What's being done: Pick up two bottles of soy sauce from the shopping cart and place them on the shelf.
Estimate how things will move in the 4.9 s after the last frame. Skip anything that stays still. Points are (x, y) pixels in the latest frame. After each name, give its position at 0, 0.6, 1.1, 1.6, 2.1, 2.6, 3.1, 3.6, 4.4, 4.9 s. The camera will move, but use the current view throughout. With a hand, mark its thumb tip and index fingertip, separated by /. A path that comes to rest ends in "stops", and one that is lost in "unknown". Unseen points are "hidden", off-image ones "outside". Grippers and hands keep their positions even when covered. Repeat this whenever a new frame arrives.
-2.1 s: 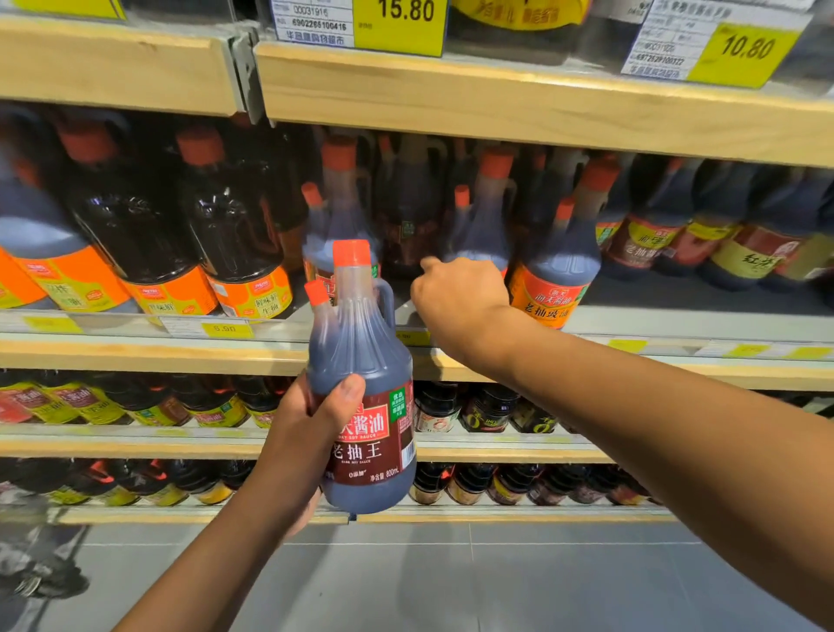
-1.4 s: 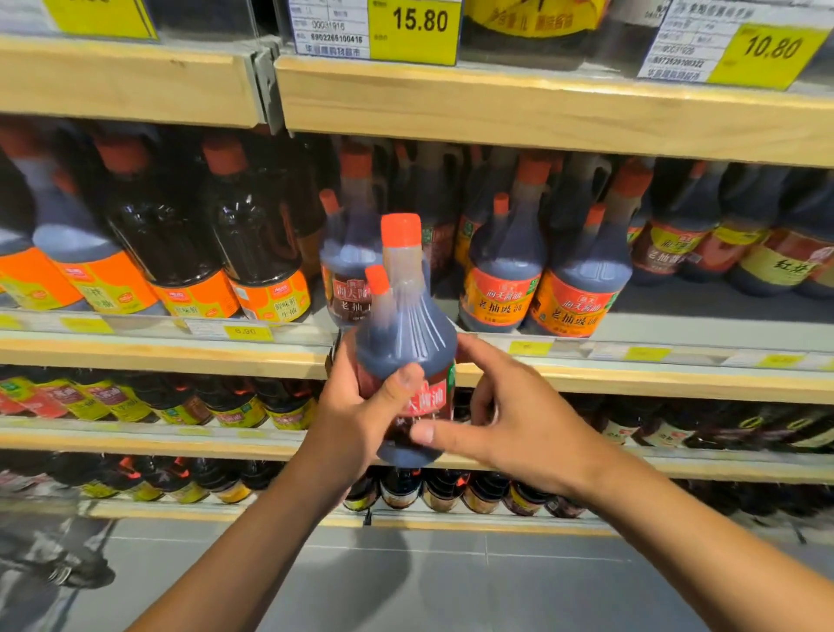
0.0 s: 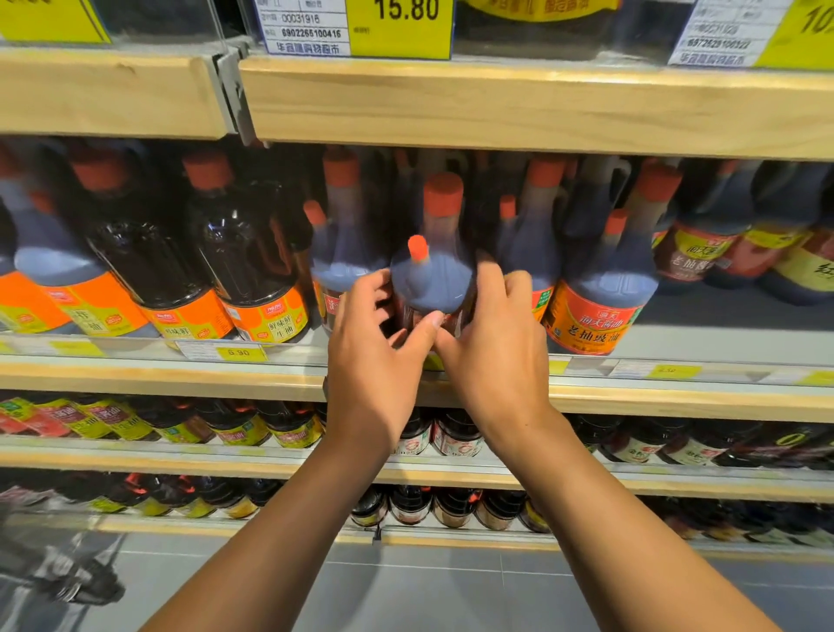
left hand: (433, 310)/(397, 273) (387, 359)/(389, 276) (393, 351)/(394, 282) (456, 355)/(435, 227) unknown
right hand: (434, 319)/(475, 265) (446, 333)/(480, 241) (446, 358)/(480, 261) (561, 420)/(570, 241) unknown

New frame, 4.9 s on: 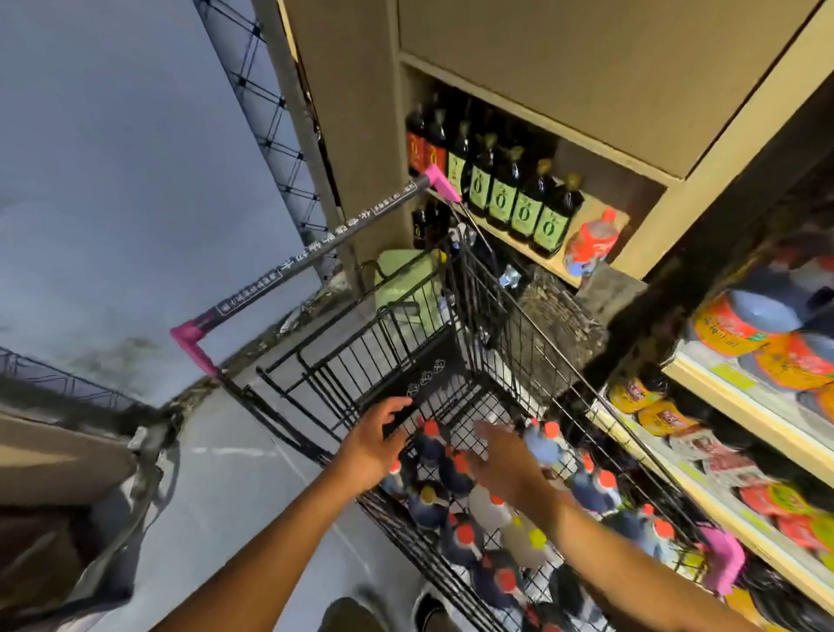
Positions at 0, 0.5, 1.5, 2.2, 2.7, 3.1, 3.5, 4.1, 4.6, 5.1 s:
soy sauce jug with yellow and brown label: (429, 442) (426, 436) (433, 396) (399, 408) (390, 411) (394, 410) (404, 381) (446, 346) (603, 460) outside
soy sauce jug with yellow and brown label: (456, 472) (456, 472) (456, 472) (456, 472) (455, 466) (453, 439) (488, 374) (553, 384) outside hidden
left hand: (405, 426)/(411, 400) (388, 402)/(393, 390) (418, 350)/(443, 362) (381, 355)/(416, 372) (388, 364)/(408, 385) (402, 382)/(411, 387) (410, 354)/(426, 363) (433, 318)/(466, 340) (656, 478)/(645, 469) unknown
right hand: (468, 452)/(474, 432) (421, 424)/(420, 416) (445, 325)/(442, 334) (464, 470)/(467, 462) (459, 465)/(467, 460) (460, 430)/(468, 430) (522, 325)/(517, 352) (635, 278)/(607, 297) outside unknown

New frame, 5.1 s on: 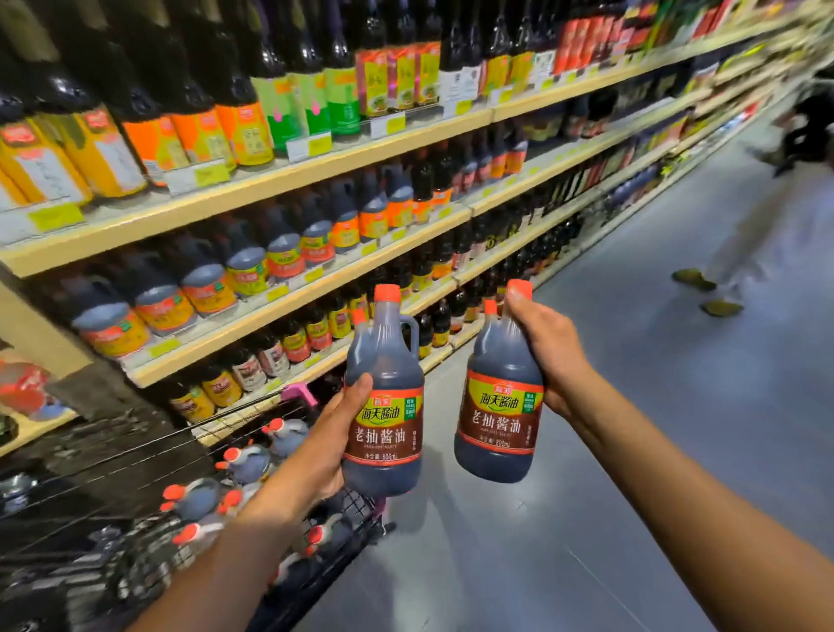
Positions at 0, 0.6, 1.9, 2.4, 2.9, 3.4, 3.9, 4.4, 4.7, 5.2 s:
soy sauce jug with yellow and brown label: (383, 401) (628, 367) (818, 222) (775, 175) (728, 150) (670, 144) (611, 140) (591, 151) (582, 162) (570, 167)
soy sauce jug with yellow and brown label: (502, 394) (757, 402) outside outside (790, 143) (705, 121) (630, 102) (589, 115) (571, 127) (556, 133)
left hand: (384, 387)/(395, 383) (623, 346)/(622, 362) outside/(802, 243) (788, 161)/(760, 193) (741, 137)/(707, 164) (681, 136)/(639, 162) (618, 132)/(590, 156) (593, 151)/(576, 162) (588, 162)/(565, 174) (577, 163)/(551, 180)
right hand: (505, 294)/(496, 319) (783, 323)/(749, 344) outside outside (780, 121)/(763, 142) (676, 110)/(681, 116) (612, 100)/(611, 101) (574, 116)/(574, 109) (560, 117)/(560, 114) (549, 115)/(541, 114)

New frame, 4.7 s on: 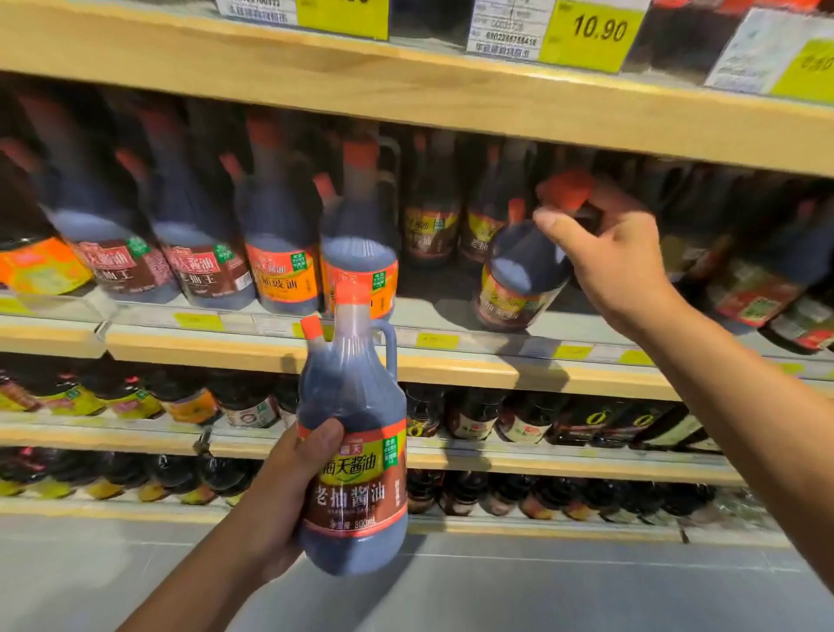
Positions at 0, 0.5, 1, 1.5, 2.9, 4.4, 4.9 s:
soy sauce jug with yellow and brown label: (352, 443) (352, 418) (402, 370) (462, 268) (449, 250) (487, 112) hidden
soy sauce jug with yellow and brown label: (525, 265) (517, 261) (549, 228) (549, 228) (549, 228) (549, 228) hidden
left hand: (351, 475)/(383, 417) (350, 431)/(377, 394) (428, 408)/(401, 341) (484, 333)/(422, 218) (423, 329)/(409, 268) outside unknown
right hand: (536, 211)/(539, 198) (540, 193)/(528, 182) (447, 415)/(455, 343) (452, 330)/(478, 243) (444, 308)/(479, 242) (553, 215)/outside unknown

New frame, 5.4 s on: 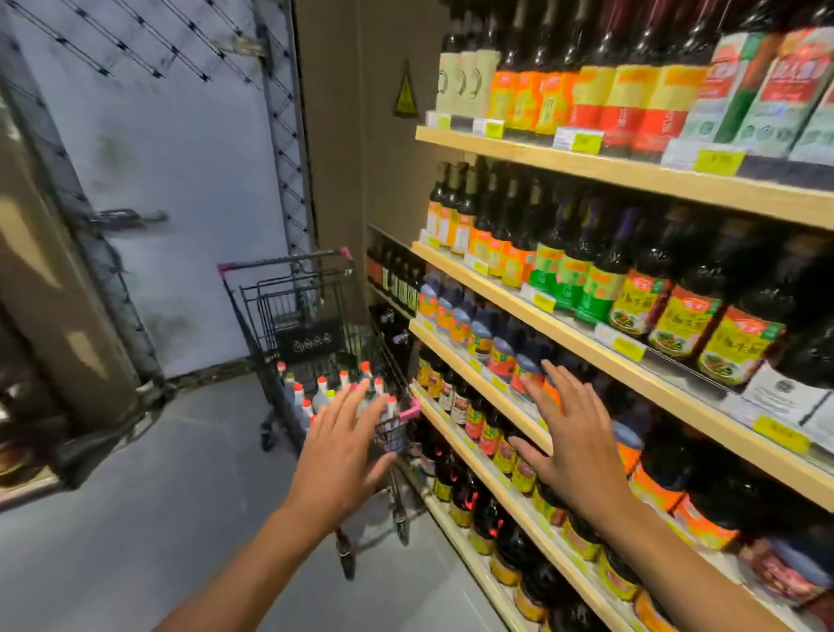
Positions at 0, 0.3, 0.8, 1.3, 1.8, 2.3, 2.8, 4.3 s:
soy sauce jug with bright red label and red-white cap: (285, 381) (285, 381) (285, 381) (285, 381) (285, 381) (285, 381) (285, 381) (300, 326)
left hand: (395, 456)/(383, 396) (356, 406)/(343, 357) (336, 346)/(321, 317) (303, 321)/(300, 299) (310, 318)/(309, 306) (299, 319)/(304, 312) (280, 326)/(291, 322) (287, 312)/(294, 316)
right hand: (510, 441)/(524, 375) (430, 387)/(441, 340) (367, 342)/(372, 309) (345, 325)/(355, 303) (342, 314)/(347, 304) (326, 320)/(338, 320) (286, 343)/(290, 344) (304, 302)/(306, 304)

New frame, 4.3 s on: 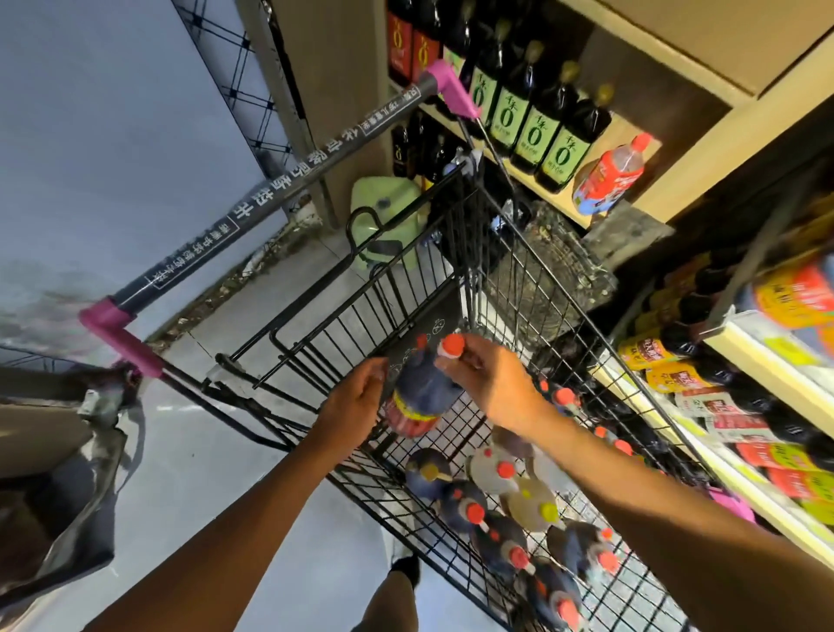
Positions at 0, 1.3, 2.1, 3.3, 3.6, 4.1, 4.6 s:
soy sauce jug with bright red label and red-white cap: (424, 387) (395, 386) (381, 380) (816, 573) outside outside outside
soy sauce jug with gold cap and red-yellow label: (427, 472) (421, 471) (434, 427) outside outside hidden hidden
left hand: (381, 369)/(393, 362) (403, 385)/(395, 357) (390, 375)/(385, 351) outside outside unknown
right hand: (441, 360)/(444, 357) (426, 474)/(424, 459) (447, 404)/(448, 407) outside unknown

